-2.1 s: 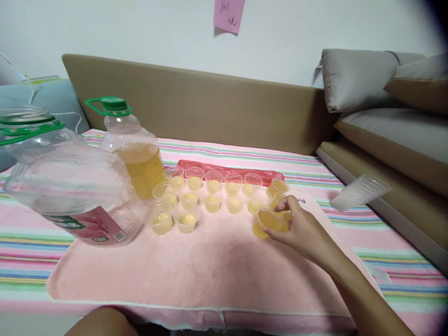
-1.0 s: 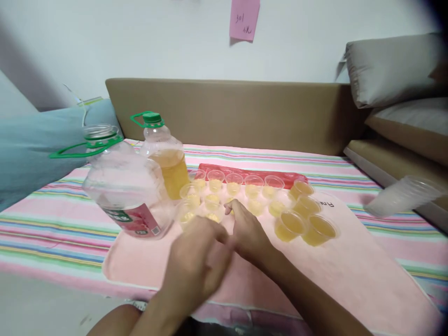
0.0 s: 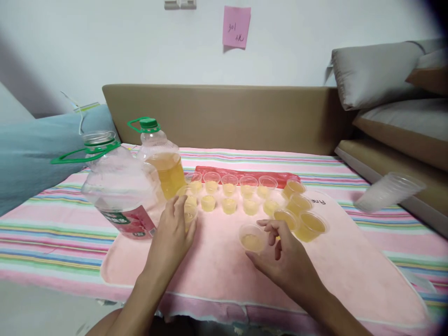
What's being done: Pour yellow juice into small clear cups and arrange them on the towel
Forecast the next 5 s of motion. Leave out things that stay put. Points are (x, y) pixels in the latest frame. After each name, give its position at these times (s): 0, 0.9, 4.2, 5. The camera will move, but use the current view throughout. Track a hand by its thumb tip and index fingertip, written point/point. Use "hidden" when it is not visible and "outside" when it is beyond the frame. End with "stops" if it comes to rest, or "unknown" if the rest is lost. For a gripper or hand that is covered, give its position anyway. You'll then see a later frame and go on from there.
small clear plastic cup: (253, 241) (320, 265) (278, 208) (273, 211)
small clear cup of juice: (188, 211) (260, 222) stops
left hand: (194, 216)/(187, 198) (267, 228)/(264, 203) unknown
right hand: (251, 248)/(263, 231) (318, 271)/(335, 249) (277, 219)/(269, 195) (277, 222)/(257, 203)

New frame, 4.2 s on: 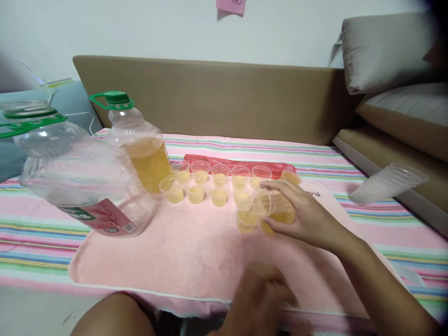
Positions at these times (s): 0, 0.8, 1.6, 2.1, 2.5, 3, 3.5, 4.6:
small clear plastic cup: (270, 203) (263, 206) (251, 209) (253, 200) (253, 202) (253, 203) (254, 201) (251, 200)
right hand: (268, 215)/(261, 188) (268, 217)/(247, 197) (261, 216)/(243, 198) (274, 197)/(287, 174) (269, 197)/(273, 177) (269, 197)/(275, 176) (275, 192)/(271, 183) (283, 193)/(272, 179)

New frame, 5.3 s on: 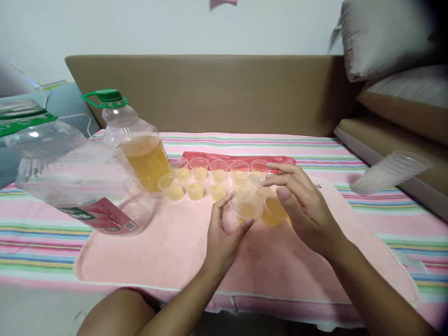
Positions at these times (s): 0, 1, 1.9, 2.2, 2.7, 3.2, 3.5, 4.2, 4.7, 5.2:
small clear plastic cup: (250, 196) (253, 194) (256, 193) (256, 193) (255, 195) (253, 195) (253, 196) (253, 195) (259, 200) (273, 183)
left hand: (252, 218)/(233, 196) (250, 216)/(231, 192) (227, 207)/(221, 185) (224, 206)/(222, 185) (225, 206)/(223, 188) (254, 217)/(234, 190) (254, 217)/(233, 193) (253, 217)/(232, 192) (253, 217)/(239, 187) (252, 217)/(228, 179)
right hand: (278, 188)/(265, 175) (279, 185)/(276, 173) (270, 197)/(289, 164) (268, 197)/(274, 181) (267, 198)/(270, 181) (266, 198)/(269, 182) (282, 189)/(288, 164) (271, 196)/(272, 170) (279, 208)/(273, 182) (283, 197)/(284, 176)

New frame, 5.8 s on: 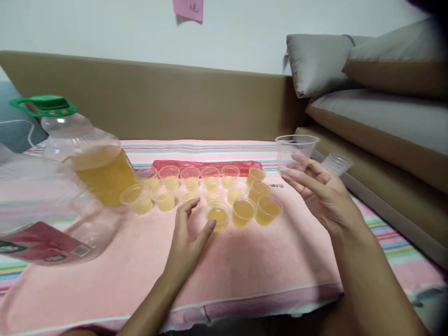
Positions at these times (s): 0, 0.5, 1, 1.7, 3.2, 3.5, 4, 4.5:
small clear plastic cup: (295, 156) (363, 194) (336, 199) (330, 200) stops
small clear plastic cup: (138, 199) (138, 199) (138, 199) (138, 199) (130, 205) (120, 189) (230, 189) (263, 199)
left hand: (211, 219)/(198, 202) (201, 212)/(192, 200) (201, 214)/(195, 204) (193, 209)/(192, 202) (99, 265)/(117, 282) (83, 267)/(115, 278) (148, 227)/(154, 233) (197, 236)/(201, 234)
right hand: (290, 172)/(293, 158) (343, 201)/(358, 197) (321, 201)/(336, 201) unknown

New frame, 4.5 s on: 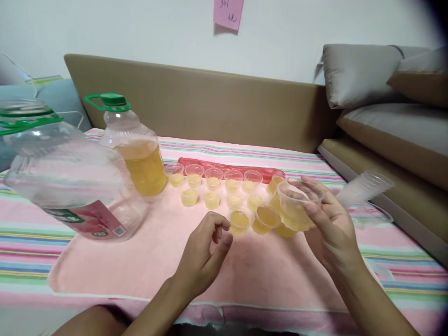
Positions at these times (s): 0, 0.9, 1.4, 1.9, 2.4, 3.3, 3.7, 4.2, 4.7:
small clear plastic cup: (298, 206) (283, 205) (269, 204) (264, 206) (262, 207) (258, 210) (257, 209) (256, 209) (256, 204)
left hand: (229, 232)/(230, 231) (238, 238)/(224, 212) (243, 241)/(229, 214) (242, 243)/(228, 214) (242, 243)/(228, 214) (242, 243)/(229, 214) (242, 243)/(230, 214) (243, 240)/(231, 212) (242, 239)/(233, 210)
right hand: (301, 201)/(301, 179) (285, 204)/(287, 178) (266, 210)/(272, 180) (259, 216)/(265, 184) (258, 216)/(262, 187) (254, 219)/(254, 188) (252, 218)/(249, 191) (251, 221)/(240, 200) (253, 217)/(246, 194)

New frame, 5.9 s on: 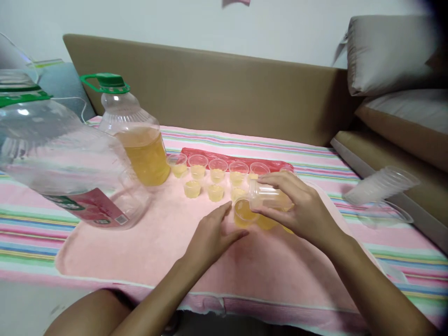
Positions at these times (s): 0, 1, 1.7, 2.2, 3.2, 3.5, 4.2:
small clear plastic cup: (267, 194) (259, 187) stops
left hand: (246, 229)/(236, 202) (250, 208)/(246, 168) (251, 211)/(244, 173) (253, 213)/(245, 174) (249, 210)/(242, 168) stops
right hand: (254, 206)/(258, 184) (254, 207)/(265, 164) (275, 191)/(286, 169) (272, 196)/(280, 174) (274, 195)/(280, 177) (274, 196)/(280, 178) (273, 197)/(280, 170)

